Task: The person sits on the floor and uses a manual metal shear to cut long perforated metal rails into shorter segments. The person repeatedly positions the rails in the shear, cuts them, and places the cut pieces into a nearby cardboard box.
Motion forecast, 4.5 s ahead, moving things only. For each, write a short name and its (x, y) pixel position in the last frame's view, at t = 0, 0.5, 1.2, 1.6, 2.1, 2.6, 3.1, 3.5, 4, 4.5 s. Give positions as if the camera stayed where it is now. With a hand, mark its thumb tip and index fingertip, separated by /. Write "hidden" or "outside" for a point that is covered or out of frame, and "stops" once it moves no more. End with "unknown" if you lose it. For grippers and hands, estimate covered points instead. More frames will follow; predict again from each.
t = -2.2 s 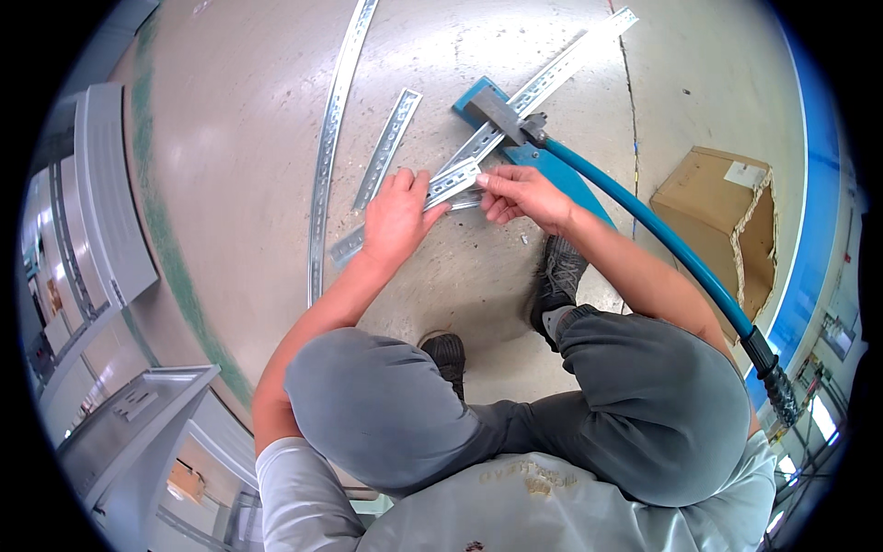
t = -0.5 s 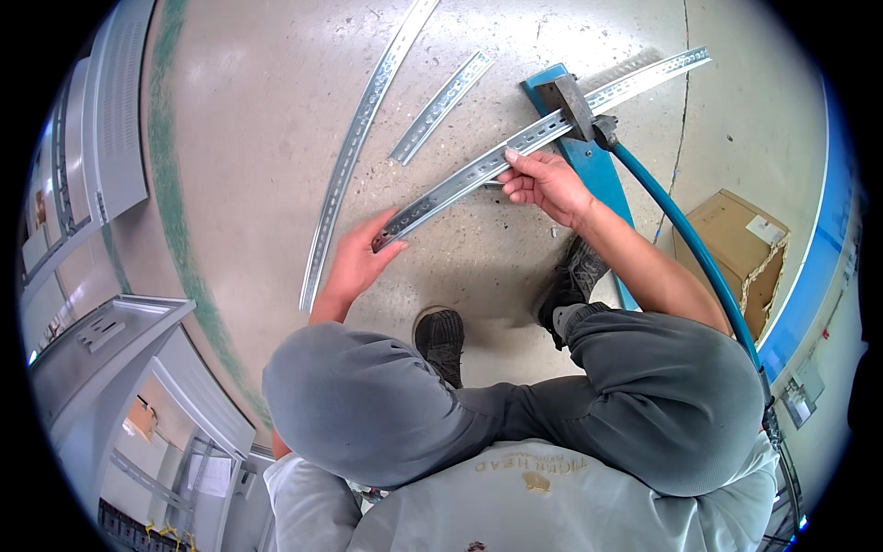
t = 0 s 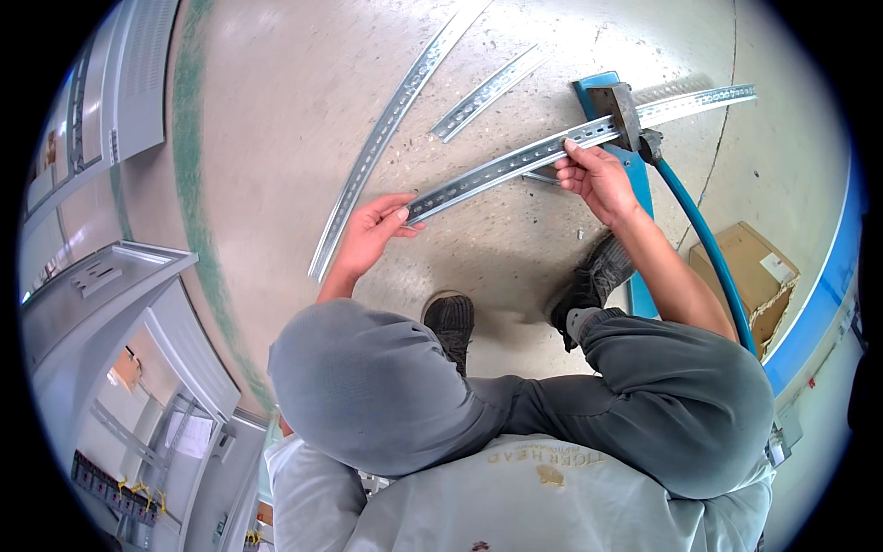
long perforated metal rail: (590, 134) (589, 135) (589, 134) (589, 134) (589, 134) (589, 135) (588, 134) (590, 135) (596, 131) (636, 115)
short perforated metal rail: (483, 177) (473, 181) (468, 181) (467, 182) (468, 181) (472, 181) (471, 181) (475, 181) (498, 172) (514, 160)
left hand: (404, 213)/(414, 196) (396, 217)/(407, 200) (390, 219)/(403, 203) (389, 219)/(401, 202) (387, 220)/(401, 204) (427, 227)/(419, 182) (427, 224)/(425, 187) (434, 216)/(427, 179) (463, 187)/(463, 183) (514, 158)/(514, 155)
right hand: (571, 143)/(568, 155) (562, 148)/(557, 158) (552, 151)/(550, 158) (552, 152)/(549, 160) (551, 152)/(549, 161) (552, 152)/(550, 161) (551, 153)/(549, 161) (548, 155)/(547, 162) (559, 160)/(553, 166) (695, 224)/(677, 218)

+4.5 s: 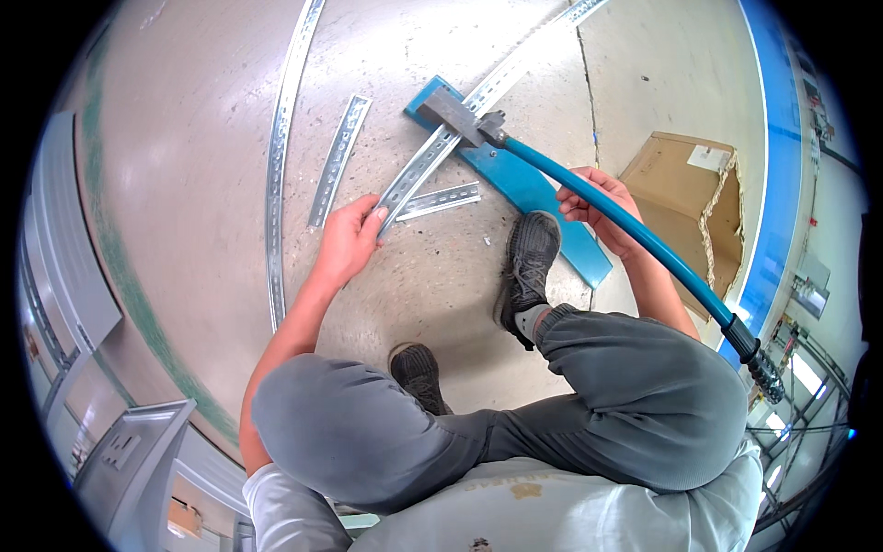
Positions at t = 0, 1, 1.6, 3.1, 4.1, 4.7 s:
manual metal shear with teal lever: (555, 170) (571, 185) (559, 194) (621, 204) (715, 317) (559, 161)
long perforated metal rail: (476, 103) (506, 95) (532, 89) (539, 84) (575, 42) (575, 42)
short perforated metal rail: (385, 213) (378, 221) (377, 220) (369, 205) (325, 164) (348, 170)
left hand: (382, 213)/(385, 207) (388, 202)/(391, 190) (386, 203)/(390, 196) (385, 185)/(382, 185) (318, 174)/(314, 164) (359, 166)/(357, 172)
right hand: (582, 175)/(564, 178) (731, 379)/(725, 313) (684, 341)/(682, 308) (745, 363)/(753, 312) unknown

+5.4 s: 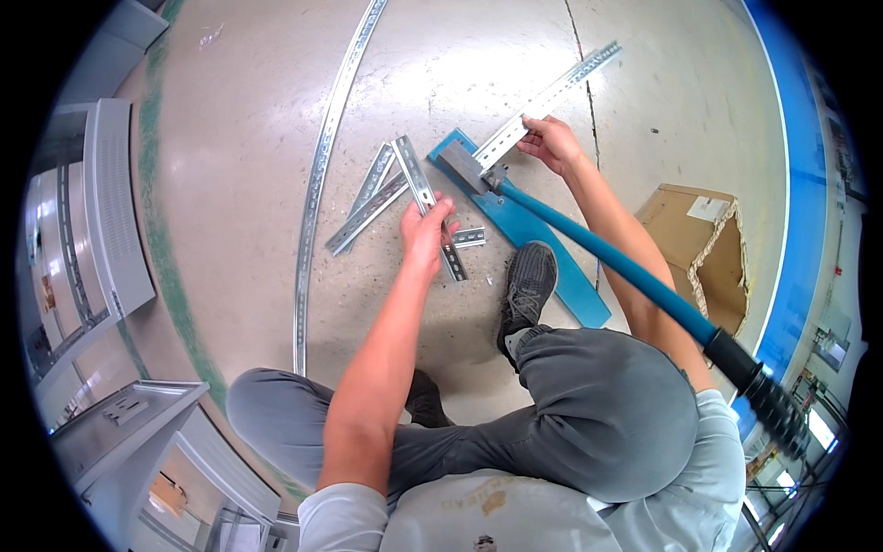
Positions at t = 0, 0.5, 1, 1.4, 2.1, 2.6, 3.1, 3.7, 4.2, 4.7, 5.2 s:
long perforated metal rail: (545, 102) (538, 111) (519, 126) (506, 138) (491, 153) (448, 193) stops
short perforated metal rail: (429, 204) (416, 194) (401, 191) (392, 204) (407, 213) (396, 249) (394, 250) (389, 253) (385, 260) stops
left hand: (449, 200)/(440, 197) (441, 193)/(432, 188) (412, 202)/(404, 199) (407, 217)/(400, 211) (411, 239)/(394, 229) (421, 243)/(404, 218) (418, 245)/(398, 216) (407, 258)/(390, 229) (398, 264)/(384, 232) (397, 263)/(384, 235) (396, 263)/(389, 243)
right hand: (525, 116)/(521, 118) (504, 134)/(501, 140) (526, 110)/(519, 117) (536, 104)/(527, 114) (498, 144)/(497, 154) (502, 143)/(502, 153) stops

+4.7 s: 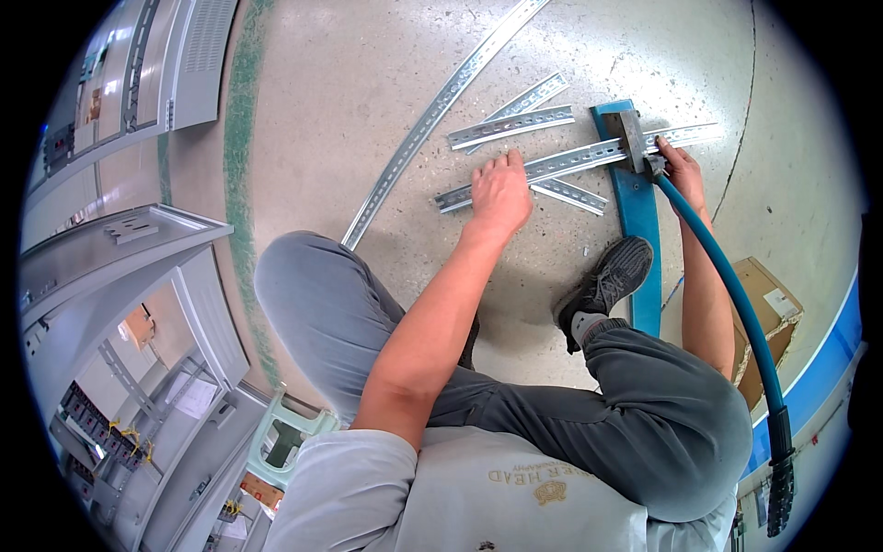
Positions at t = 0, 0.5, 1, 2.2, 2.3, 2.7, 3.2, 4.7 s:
manual metal shear with teal lever: (679, 203) (679, 203) (679, 203) (679, 203) (679, 203) (679, 203) (679, 203) (687, 255)
left hand: (512, 189)/(511, 155) (512, 188)/(513, 165) (522, 182)/(524, 160) (515, 183)/(517, 168) (514, 183)/(517, 168) (517, 186)/(518, 164) (524, 186)/(527, 157) (556, 174)/(558, 144)
right hand: (661, 138)/(654, 150) (661, 138)/(654, 150) (662, 138)/(654, 149) (663, 138)/(654, 147) (662, 139)/(654, 148) (662, 139)/(655, 150) (672, 150)/(659, 153) (699, 458)/(717, 421)

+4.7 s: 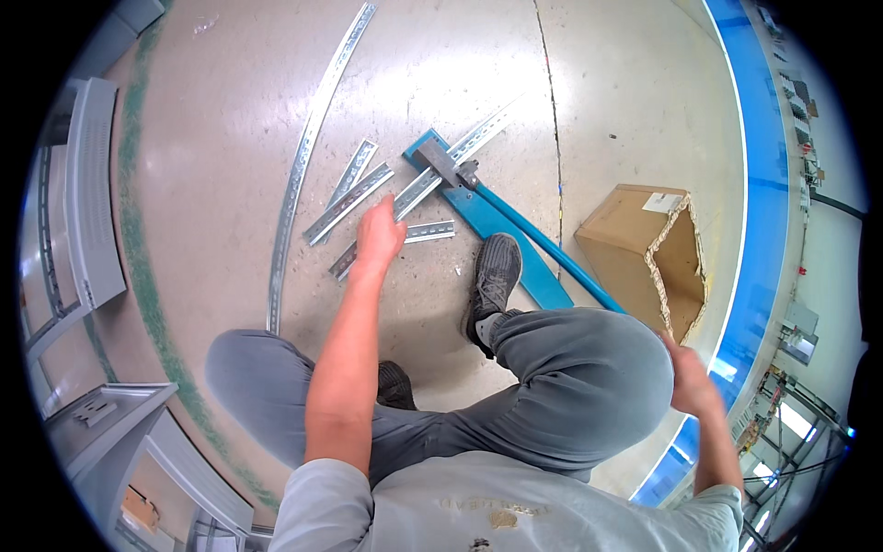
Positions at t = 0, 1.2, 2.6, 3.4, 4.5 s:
manual metal shear with teal lever: (524, 225) (501, 228) (508, 228) (582, 175) (490, 235)
long perforated metal rail: (430, 179) (520, 154) (491, 147) (473, 153) (501, 144)
right hand: (656, 371)/(651, 332) (606, 329)/(616, 312) (615, 371)/(613, 329) (761, 188)/(742, 119) (564, 324)/(580, 301)

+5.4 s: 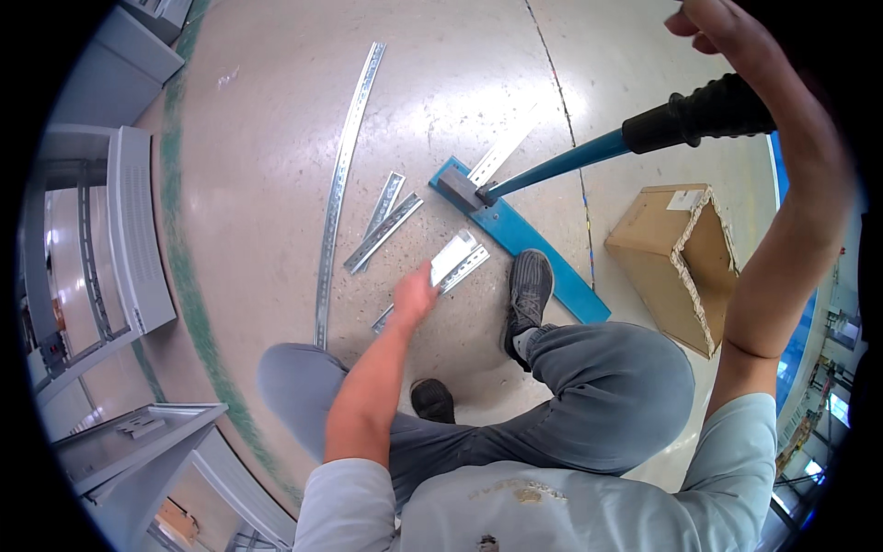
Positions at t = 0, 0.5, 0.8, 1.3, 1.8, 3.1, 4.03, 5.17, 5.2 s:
manual metal shear with teal lever: (545, 168) (529, 187) (528, 193) (536, 223) stops
long perforated metal rail: (504, 146) (504, 146) (504, 146) (504, 146) (496, 147) (463, 183) (468, 177) (367, 234) (372, 229)
short perforated metal rail: (407, 297) (378, 213) (337, 206) (357, 237) (418, 243) (433, 195) (438, 191) (358, 226) (363, 220)
short perforated metal rail: (441, 266) (383, 202) stops
left hand: (433, 280)/(421, 263) (387, 222)/(370, 215) (351, 216)/(339, 218) (372, 222)/(367, 227) (433, 227)/(430, 230) (417, 133)/(461, 145) (422, 134)/(463, 149) (376, 215)/(355, 214) (380, 215)/(355, 210)
right hand: (745, 105)/(725, 39) (847, 204)/(803, 70) (788, 269)/(704, 123) (525, 141)/(539, 131) (507, 145)/(506, 147) (453, 178)/(451, 180) (457, 184)/(456, 185) (514, 254)/(513, 254) (514, 258)/(513, 258)

